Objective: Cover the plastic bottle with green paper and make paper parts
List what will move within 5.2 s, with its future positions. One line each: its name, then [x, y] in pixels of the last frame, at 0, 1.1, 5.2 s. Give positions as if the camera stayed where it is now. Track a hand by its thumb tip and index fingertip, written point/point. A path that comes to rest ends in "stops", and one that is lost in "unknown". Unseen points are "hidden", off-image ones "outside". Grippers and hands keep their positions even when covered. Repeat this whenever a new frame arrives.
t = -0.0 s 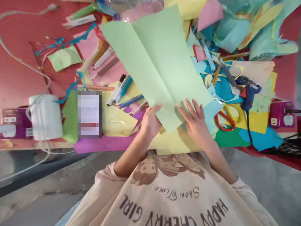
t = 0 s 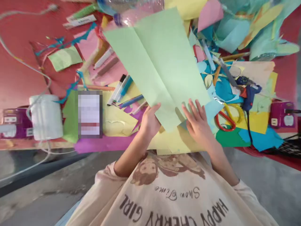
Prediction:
light green paper sheet: [159, 64] [143, 59] [144, 72]
red and yellow scissors: [225, 114] [275, 132] [201, 133]
left hand: [162, 103]/[161, 101] [150, 97]/[150, 93] [154, 104]/[152, 97]
right hand: [193, 120]/[182, 106] [255, 128]/[254, 108] [206, 141]/[193, 137]

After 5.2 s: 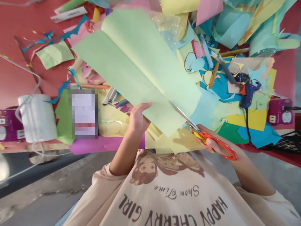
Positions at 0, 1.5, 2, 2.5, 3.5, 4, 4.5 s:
light green paper sheet: [140, 69] [150, 74] [148, 75] [156, 78] [159, 83] [164, 87] [161, 87]
left hand: [151, 103]/[150, 95] [150, 100]/[148, 97] [150, 100]/[148, 96] [156, 104]/[154, 102] [148, 102]/[148, 97] [151, 102]/[152, 100] [153, 102]/[153, 99]
right hand: [205, 140]/[192, 136] [202, 139]/[191, 137] [200, 140]/[192, 137] [204, 137]/[199, 142] [197, 141]/[191, 138] unknown

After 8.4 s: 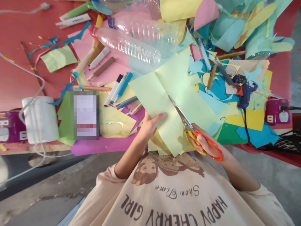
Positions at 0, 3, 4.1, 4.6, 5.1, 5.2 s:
light green paper sheet: [175, 100] [182, 108] [181, 110] [185, 109] [186, 107] [186, 106]
left hand: [166, 114]/[161, 101] [164, 112]/[160, 105] [155, 101]/[153, 101] [163, 108]/[163, 108] stops

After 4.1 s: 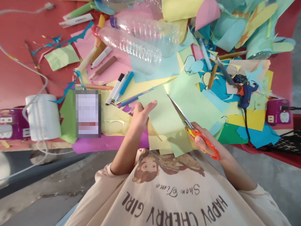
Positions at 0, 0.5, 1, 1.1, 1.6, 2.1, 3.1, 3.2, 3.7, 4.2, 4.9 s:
light green paper sheet: [181, 109] [186, 108] [186, 107] [186, 106] [187, 101] [187, 101] [187, 101] [187, 101] [194, 87] [217, 101] [224, 103]
narrow light green paper strip: hidden hidden hidden hidden hidden [161, 122] [135, 99] stops
red and yellow scissors: [192, 129] [192, 128] [192, 127] [191, 127] [190, 126] [206, 116] [233, 99] stops
clear bottle with red cap: [130, 45] [130, 45] [130, 45] [130, 45] [130, 45] [130, 45] [130, 45] [130, 45] [131, 45] [156, 64] [191, 91]
left hand: [156, 100]/[154, 100] [163, 107]/[163, 107] [164, 106]/[163, 105] [164, 106]/[163, 105] [162, 106]/[162, 107] [149, 101]/[150, 98] [137, 77]/[134, 67] [140, 73]/[138, 57] [141, 73]/[144, 39] unknown

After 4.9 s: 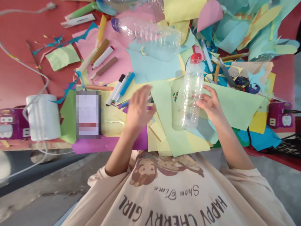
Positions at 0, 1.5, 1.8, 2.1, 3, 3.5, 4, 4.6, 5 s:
light green paper sheet: [226, 105] [221, 108] [219, 107] [216, 106] [198, 102] [192, 95] [192, 93] stops
clear bottle with red cap: [192, 93] [187, 107] [191, 103] [195, 102] [177, 84] [173, 77] [171, 79] stops
left hand: [152, 107]/[157, 91] [153, 105]/[157, 91] [170, 103]/[173, 95] [174, 104]/[178, 97] [167, 93]/[166, 82] [170, 88]/[170, 73] [170, 91]/[161, 70] [173, 94]/[163, 73] [173, 93]/[164, 72]
right hand: [196, 100]/[200, 87] [193, 110]/[191, 97] [198, 102]/[195, 95] [203, 101]/[198, 94] [183, 89]/[185, 82] [181, 86]/[179, 77] [180, 89]/[177, 80] [173, 98]/[176, 85] [173, 97]/[175, 86]

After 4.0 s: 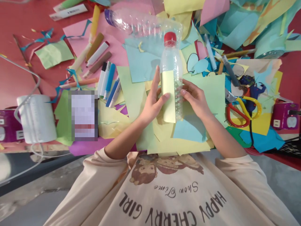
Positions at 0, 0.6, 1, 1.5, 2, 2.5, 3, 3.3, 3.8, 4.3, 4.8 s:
light green paper sheet: [194, 94] [192, 93] [192, 93] [192, 94] [191, 93] [191, 93] [190, 93] [180, 92] [173, 92] [164, 94] [164, 94]
clear bottle with red cap: [171, 79] [171, 82] [172, 82] [171, 83] [171, 81] [171, 81] [171, 80] [168, 75] [164, 73] [163, 75] [163, 76]
left hand: [170, 92]/[161, 68] [173, 95]/[163, 72] [173, 95]/[164, 71] [170, 96]/[162, 71] [171, 95]/[164, 71] [169, 95]/[159, 70] [166, 92]/[161, 69] [161, 86]/[166, 78] [160, 85]/[165, 80] [156, 86]/[162, 83] [158, 87]/[163, 81]
right hand: [181, 90]/[177, 79] [173, 100]/[176, 85] [174, 98]/[176, 86] [173, 99]/[173, 85] [174, 100]/[173, 84] [172, 100]/[171, 84] [173, 100]/[172, 84] [175, 100]/[178, 80] [176, 100]/[171, 84] [175, 103]/[170, 83] [175, 103]/[170, 84]

